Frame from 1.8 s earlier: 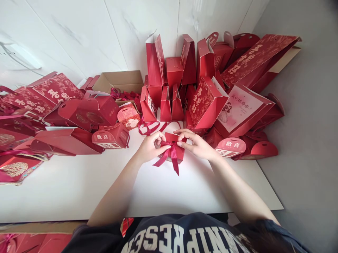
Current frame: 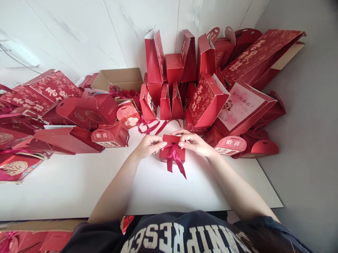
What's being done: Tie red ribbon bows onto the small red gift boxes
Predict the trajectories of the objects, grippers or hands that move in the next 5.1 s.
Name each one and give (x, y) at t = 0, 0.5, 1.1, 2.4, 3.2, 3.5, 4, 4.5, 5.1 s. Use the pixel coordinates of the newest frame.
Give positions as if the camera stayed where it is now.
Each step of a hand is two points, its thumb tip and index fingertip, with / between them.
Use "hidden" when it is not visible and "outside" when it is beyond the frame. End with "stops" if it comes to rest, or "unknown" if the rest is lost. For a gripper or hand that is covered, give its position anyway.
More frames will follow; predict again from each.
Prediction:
left hand: (167, 143)/(161, 151) (165, 142)/(154, 149) (164, 139)/(159, 147) (163, 138)/(159, 144) (166, 141)/(158, 144) (157, 138)/(152, 148) (161, 150)/(160, 157) (160, 150)/(154, 154) (169, 144)/(168, 138)

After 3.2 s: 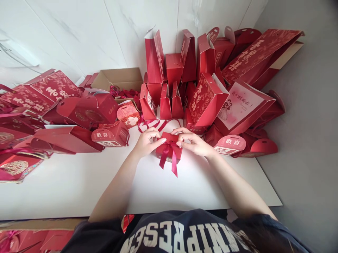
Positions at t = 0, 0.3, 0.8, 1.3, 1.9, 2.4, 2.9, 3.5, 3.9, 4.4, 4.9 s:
left hand: (166, 140)/(158, 143) (157, 137)/(152, 147) (161, 149)/(160, 156) (160, 149)/(154, 153) (169, 143)/(168, 137) (169, 145)/(166, 148) (168, 143)/(164, 147) (166, 143)/(159, 150) (171, 147)/(157, 151) (171, 147)/(158, 152) (164, 145)/(160, 152)
right hand: (178, 144)/(182, 149) (178, 143)/(180, 147) (179, 141)/(183, 147) (179, 141)/(186, 146) (178, 141)/(182, 147) (180, 139)/(185, 146) (181, 136)/(185, 144) (180, 140)/(184, 147) (176, 142)/(181, 148) (177, 138)/(182, 146) (179, 134)/(176, 139)

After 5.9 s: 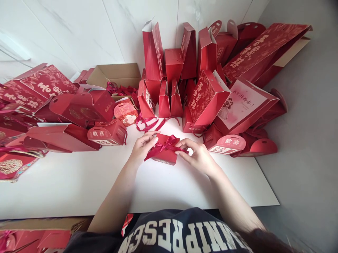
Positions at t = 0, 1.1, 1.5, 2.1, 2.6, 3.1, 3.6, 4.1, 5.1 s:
small red gift box with ribbon bow: (165, 149) (168, 151) (169, 154) (168, 152) (169, 148) (170, 152) (168, 153) stops
left hand: (158, 138)/(153, 147) (159, 140)/(158, 150) (162, 142)/(158, 152) (160, 141)/(158, 152) (161, 145)/(165, 134) (161, 145)/(161, 149) (161, 144)/(166, 146) (167, 150)/(170, 145) (162, 148)/(165, 148)
right hand: (177, 153)/(177, 149) (189, 145)/(182, 142) (177, 147)/(179, 153) (180, 146)/(184, 155) (181, 144)/(181, 152) (180, 145)/(182, 154) (179, 146)/(181, 153) (179, 147)/(181, 153) (179, 152)/(179, 149)

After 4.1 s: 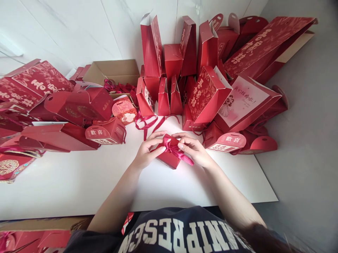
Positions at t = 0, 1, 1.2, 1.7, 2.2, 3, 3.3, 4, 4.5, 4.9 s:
left hand: (166, 148)/(170, 144) (162, 146)/(165, 146) (162, 144)/(166, 143) (159, 142)/(163, 136) (161, 148)/(165, 137) (166, 141)/(155, 147) (166, 140)/(154, 147) (165, 140)/(155, 147) (165, 138)/(155, 146) (163, 140)/(154, 147)
right hand: (178, 145)/(181, 151) (179, 150)/(179, 147) (173, 159)/(174, 154) (178, 148)/(177, 149) (178, 145)/(177, 148) (176, 144)/(179, 150) (177, 144)/(181, 150) (178, 149)/(184, 155) (180, 145)/(186, 152) (189, 138)/(191, 145)

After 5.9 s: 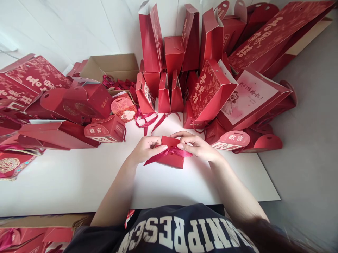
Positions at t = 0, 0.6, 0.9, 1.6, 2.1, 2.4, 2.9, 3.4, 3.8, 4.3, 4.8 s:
small red gift box with ribbon bow: (171, 152) (172, 151) (173, 150) (170, 145) (167, 147) stops
left hand: (167, 147)/(154, 150) (166, 144)/(153, 149) (164, 141)/(155, 150) (167, 143)/(155, 147) (168, 146)/(152, 147) (164, 142)/(153, 149) (163, 140)/(151, 148) (163, 139)/(151, 147) (164, 139)/(151, 147) (161, 135)/(153, 145) (161, 134)/(157, 142)
right hand: (179, 145)/(185, 153) (182, 143)/(187, 152) (180, 138)/(182, 149) (165, 161)/(158, 160) (170, 170)/(167, 170) (180, 146)/(175, 141) (180, 145)/(188, 151) (179, 146)/(191, 154) (182, 149)/(192, 158) (189, 134)/(188, 134) (178, 141)/(179, 141)

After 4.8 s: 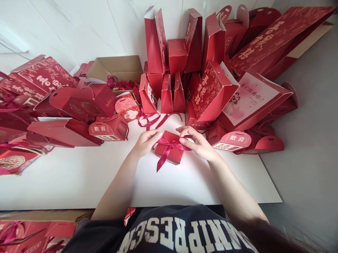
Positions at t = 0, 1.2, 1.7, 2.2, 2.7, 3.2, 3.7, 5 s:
left hand: (163, 133)/(159, 141) (163, 148)/(160, 159) (162, 148)/(159, 158) (161, 148)/(153, 146) (169, 140)/(164, 140) (164, 133)/(157, 141) (163, 138)/(150, 144) (168, 138)/(162, 135)
right hand: (179, 140)/(180, 140) (181, 136)/(186, 146) (179, 134)/(187, 142) (177, 131)/(181, 139) (180, 131)/(182, 136) (176, 138)/(188, 142) (174, 139)/(186, 140) (174, 132)/(187, 140)

